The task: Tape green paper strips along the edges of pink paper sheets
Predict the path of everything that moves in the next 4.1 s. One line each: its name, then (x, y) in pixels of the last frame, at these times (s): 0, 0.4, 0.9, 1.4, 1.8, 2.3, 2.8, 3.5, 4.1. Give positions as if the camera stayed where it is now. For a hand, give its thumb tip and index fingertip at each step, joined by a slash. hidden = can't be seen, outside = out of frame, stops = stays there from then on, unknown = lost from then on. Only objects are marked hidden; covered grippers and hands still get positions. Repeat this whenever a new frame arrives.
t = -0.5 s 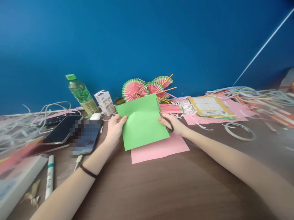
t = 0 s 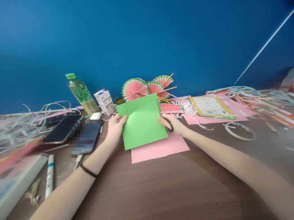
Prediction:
green paper sheet: (143, 121) (144, 121) (144, 121) (144, 121) (144, 121) (144, 121) (136, 119) (131, 130) (131, 130)
black-handled scissors: (164, 119) (163, 119) (164, 119) (164, 119) (164, 119) (164, 118) (164, 117) (176, 119) (178, 119)
left hand: (129, 116)/(128, 114) (129, 117)/(128, 114) (129, 117)/(128, 115) (130, 117)/(129, 115) (130, 117)/(129, 115) (130, 117)/(129, 115) (124, 114)/(123, 113) (123, 116)/(123, 115) (123, 116)/(123, 115)
right hand: (156, 120)/(166, 122) (156, 119)/(167, 122) (156, 120)/(166, 122) (156, 120)/(166, 122) (156, 120)/(167, 122) (156, 120)/(168, 122) (157, 120)/(161, 123) (167, 125)/(173, 128) (169, 124)/(176, 127)

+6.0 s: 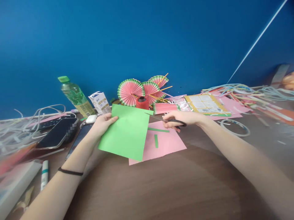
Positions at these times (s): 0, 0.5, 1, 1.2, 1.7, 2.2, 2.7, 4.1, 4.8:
green paper sheet: (126, 132) (112, 121) (109, 124) stops
black-handled scissors: (173, 121) (175, 117) (182, 121) (183, 123) (183, 116) stops
long green paper strip: (156, 130) (156, 130) (156, 130) (156, 130) (156, 130) (160, 134) (160, 135) (163, 136) (169, 147)
short green paper strip: (156, 141) (156, 141) (156, 141) (156, 141) (157, 144) hidden hidden (137, 140) (137, 153)
left hand: (119, 118)/(119, 117) (97, 116)/(99, 116) unknown
right hand: (163, 128)/(170, 128) (173, 125)/(173, 118) (188, 125)/(179, 120) (189, 123)/(181, 119) (159, 125)/(164, 126) (170, 138)/(173, 130) (161, 135)/(168, 130) (162, 137)/(165, 129) (169, 147)/(167, 137)

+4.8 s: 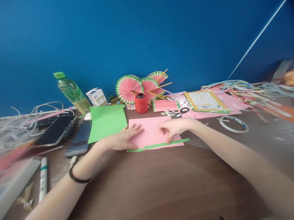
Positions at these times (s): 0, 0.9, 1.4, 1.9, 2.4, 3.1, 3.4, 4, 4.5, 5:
black-handled scissors: (181, 112) (181, 112) (181, 112) (181, 112) (181, 112) (181, 112) (182, 118) (182, 112) (169, 107) (163, 115)
pink paper sheet: (154, 133) (150, 127) stops
long green paper strip: (167, 144) (167, 138) (166, 139) (163, 139) (149, 132) (141, 126) (137, 123) (132, 124) (130, 121) (128, 124)
left hand: (138, 148)/(144, 128) (138, 145)/(140, 124) (136, 138)/(139, 124) (144, 134)/(146, 135) (137, 134)/(135, 139) (142, 129)/(144, 134) (138, 124)/(141, 130) (135, 124)/(137, 126) (132, 119)/(134, 125) (132, 118)/(135, 121)
right hand: (167, 144)/(166, 134) (166, 141)/(155, 124) (162, 142)/(161, 135) (160, 139)/(160, 138) (162, 132)/(160, 132) (176, 112)/(171, 112) (188, 114)/(181, 113) (185, 106)/(179, 108) (166, 107)/(161, 105) (165, 119)/(156, 113)

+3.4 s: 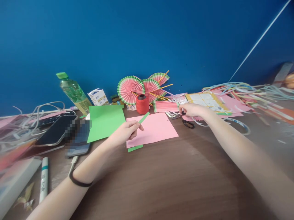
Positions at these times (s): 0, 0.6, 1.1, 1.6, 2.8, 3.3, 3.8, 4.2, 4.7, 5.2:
black-handled scissors: (183, 119) (184, 114) (171, 109) (165, 116) (155, 119) (170, 111) (177, 113) (183, 115) stops
long green paper strip: (138, 123) (133, 124) (131, 122) (130, 124) (136, 128) (130, 125) (139, 130) (142, 145) (159, 143) (161, 144)
left hand: (139, 125)/(142, 131) (136, 125)/(139, 127) (134, 119)/(135, 126) (134, 119)/(137, 122) (141, 123)/(144, 127) (135, 121)/(137, 126) (142, 129)/(140, 133) (150, 139)/(148, 143) (139, 146)/(137, 144) (139, 146)/(137, 144)
right hand: (190, 115)/(182, 114) (186, 108)/(181, 109) (167, 108)/(162, 106) (166, 120)/(158, 113) (153, 125)/(152, 123) (162, 114)/(164, 114) unknown

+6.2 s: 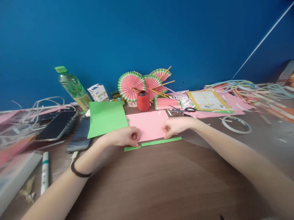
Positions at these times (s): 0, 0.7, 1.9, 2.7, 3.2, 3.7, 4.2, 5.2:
black-handled scissors: (184, 112) (184, 112) (184, 112) (184, 112) (184, 112) (184, 112) (184, 112) (186, 102)
white tape roll: (237, 125) (237, 125) (237, 125) (237, 125) (237, 125) (194, 99) (141, 108) (133, 105)
left hand: (138, 147)/(136, 143) (139, 146)/(136, 142) (116, 134)/(123, 127) (109, 131)/(119, 126) (115, 126)/(122, 124) (134, 113)/(137, 113) (138, 109)/(138, 115) (139, 111)/(139, 116)
right hand: (165, 140)/(172, 135) (164, 141)/(171, 135) (163, 137)/(172, 134) (194, 111)/(199, 111) (223, 117)/(218, 114) (196, 100)/(192, 92) (174, 104)/(171, 104) (191, 101)/(185, 99)

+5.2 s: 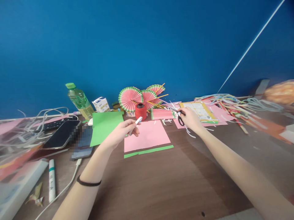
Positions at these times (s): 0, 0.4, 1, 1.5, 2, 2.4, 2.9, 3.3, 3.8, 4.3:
black-handled scissors: (178, 114) (175, 112) (162, 115) (158, 112) (156, 114) (157, 113) (158, 115) (155, 118) stops
white tape roll: (135, 126) (139, 126) (147, 125) (147, 124) (150, 128) (150, 130) (152, 135) (153, 135) (150, 133) (151, 131)
left hand: (138, 125)/(138, 128) (140, 126)/(140, 129) (147, 132)/(147, 129) (146, 132)/(146, 125) (143, 137)/(147, 134) (144, 139)/(147, 140) (146, 142)/(148, 148) (154, 141)/(157, 146) (152, 145)/(154, 148) (152, 132)/(151, 133)
right hand: (182, 114)/(177, 112) (175, 113)/(173, 111) (154, 119)/(154, 114) (158, 115)/(154, 111) (160, 119)/(154, 112) (160, 123)/(153, 113) (157, 128)/(153, 118) (154, 131)/(152, 120) (152, 129)/(153, 116) (152, 127)/(153, 118)

